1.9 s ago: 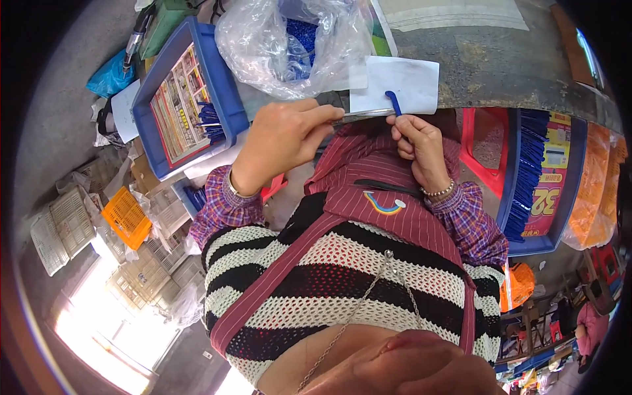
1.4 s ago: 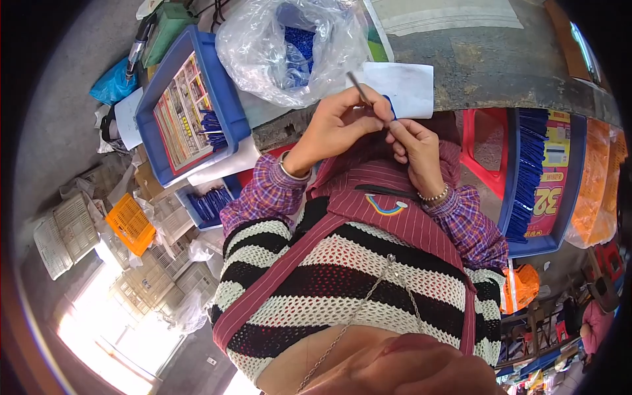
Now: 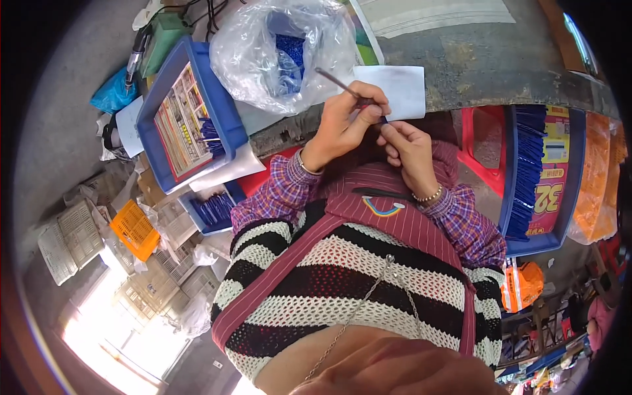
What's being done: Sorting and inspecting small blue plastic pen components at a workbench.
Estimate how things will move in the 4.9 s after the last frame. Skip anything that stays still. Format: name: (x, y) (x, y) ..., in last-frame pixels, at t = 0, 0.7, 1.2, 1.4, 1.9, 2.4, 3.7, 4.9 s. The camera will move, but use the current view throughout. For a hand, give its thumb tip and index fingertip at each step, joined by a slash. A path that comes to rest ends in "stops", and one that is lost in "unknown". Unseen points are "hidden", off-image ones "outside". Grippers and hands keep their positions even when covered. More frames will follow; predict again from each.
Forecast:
blue plastic pen barrel: (383, 118) (395, 129) (397, 123) (397, 112) (400, 123) (398, 122) (386, 116) (390, 108)
red-handled screwdriver: (350, 92) (355, 81) (366, 81) (351, 34) outside hidden (369, 126) (342, 117)
left hand: (379, 110)/(380, 105) (365, 104)/(367, 97) (369, 101)/(373, 92) (348, 48)/(351, 36) unknown
right hand: (385, 127)/(380, 130) (401, 129)/(382, 134) (404, 116)/(382, 122) (403, 115)/(384, 118) (407, 129)/(390, 131) (403, 131)/(389, 131) (391, 128)/(381, 131) (393, 121)/(382, 123)

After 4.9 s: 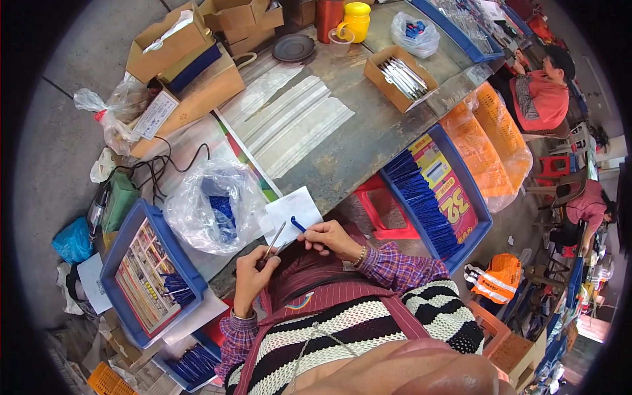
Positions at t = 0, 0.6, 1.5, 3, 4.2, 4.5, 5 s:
red-handled screwdriver: (271, 247) (276, 238) (292, 228) (289, 241) stops
small silver metal blade: hidden (278, 244) (291, 235) hidden hidden hidden (291, 243)
left hand: (276, 259)/(273, 254) (282, 252)/(279, 242) (294, 241)/(294, 230) (289, 253)/(289, 242) stops

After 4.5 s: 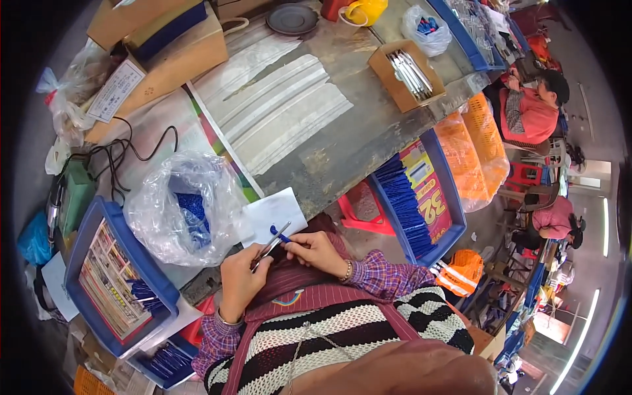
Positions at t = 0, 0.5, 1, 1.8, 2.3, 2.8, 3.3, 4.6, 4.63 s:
red-handled screwdriver: (267, 248) (267, 249) (266, 248) (273, 245) (276, 243) (279, 246) (282, 247) (179, 71) (182, 54)
left hand: (269, 259)/(265, 249) (270, 259)/(266, 249) (269, 259)/(265, 250) (271, 258)/(268, 250) (272, 259)/(269, 250) (269, 262)/(269, 252) (272, 261)/(271, 251) (172, 89)/(173, 73) (169, 77)/(174, 60)
right hand: (288, 245)/(284, 248) (288, 245)/(283, 247) (287, 244)/(282, 246) (292, 242)/(287, 244) (292, 246)/(288, 244) (291, 248)/(296, 252) (289, 249)/(297, 253) (295, 252)/(291, 253) (296, 252)/(291, 252)

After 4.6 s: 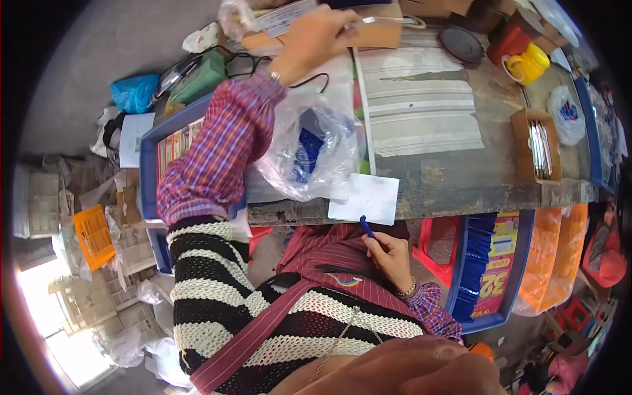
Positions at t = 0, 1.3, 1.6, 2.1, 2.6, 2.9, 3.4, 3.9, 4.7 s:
red-handled screwdriver: (365, 22) (373, 70) (402, 49) (396, 44) (419, 98) (411, 74) (413, 81) (394, 22) (420, 89)
left hand: (347, 33)/(356, 23) (358, 71)/(357, 69) (387, 46)/(385, 40) (387, 48)/(389, 45) (407, 100)/(407, 95) (405, 83)/(403, 72) (398, 79)/(393, 75) (374, 23)/(369, 19) (401, 89)/(402, 85)

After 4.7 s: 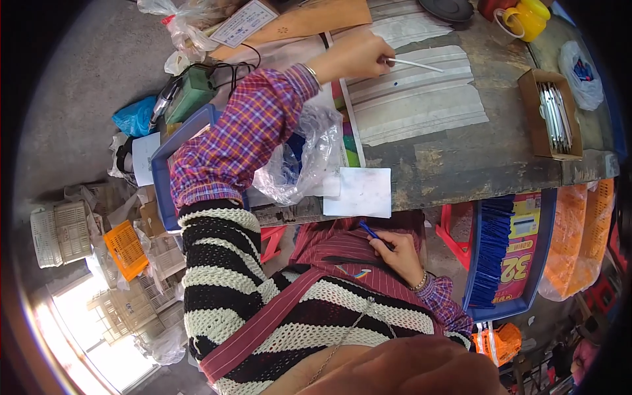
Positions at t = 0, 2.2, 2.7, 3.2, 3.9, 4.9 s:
red-handled screwdriver: (403, 61) (329, 100) (329, 94) (331, 94) (327, 96) (298, 98)
left hand: (381, 66)/(383, 61) (316, 116)/(311, 107) (319, 110)/(314, 103) (323, 110)/(318, 102) (322, 112)/(316, 103) (305, 123)/(311, 116)
right hand: (373, 242)/(371, 238) (360, 228)/(364, 230) stops

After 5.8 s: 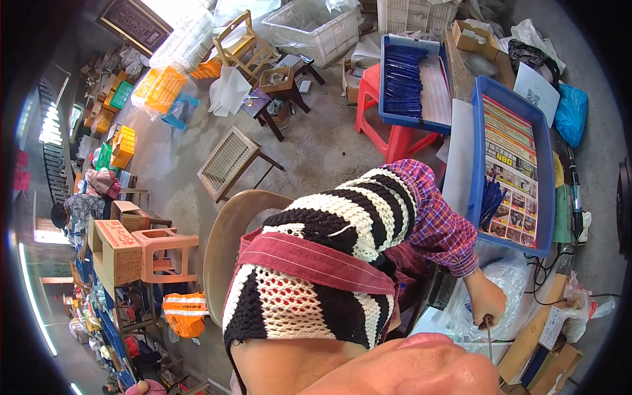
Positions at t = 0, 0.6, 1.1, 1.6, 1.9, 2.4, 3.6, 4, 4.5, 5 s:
blue plastic pen barrel: hidden hidden hidden (382, 304) (381, 316) (397, 315) (404, 314) (408, 322) (403, 318) (403, 313)
red-handled screwdriver: (489, 334) (489, 343) (474, 349) (441, 343) (433, 335) (434, 325) (409, 324) (445, 327) (424, 319) (442, 315)
left hand: (476, 326)/(477, 330) (466, 344)/(472, 346) (448, 350)/(452, 351) (416, 343)/(417, 344) (409, 336)/(411, 337) (415, 322)/(416, 322) (411, 311)/(413, 317) (426, 332)/(425, 335) (409, 326)/(411, 328) (422, 325)/(423, 330)
right hand: (390, 298)/(383, 295) (392, 297)/(384, 295) (390, 304)/(386, 300) (375, 308)/(369, 302) (373, 319)/(379, 312) (388, 314)/(393, 309) (398, 310)/(396, 304) stops

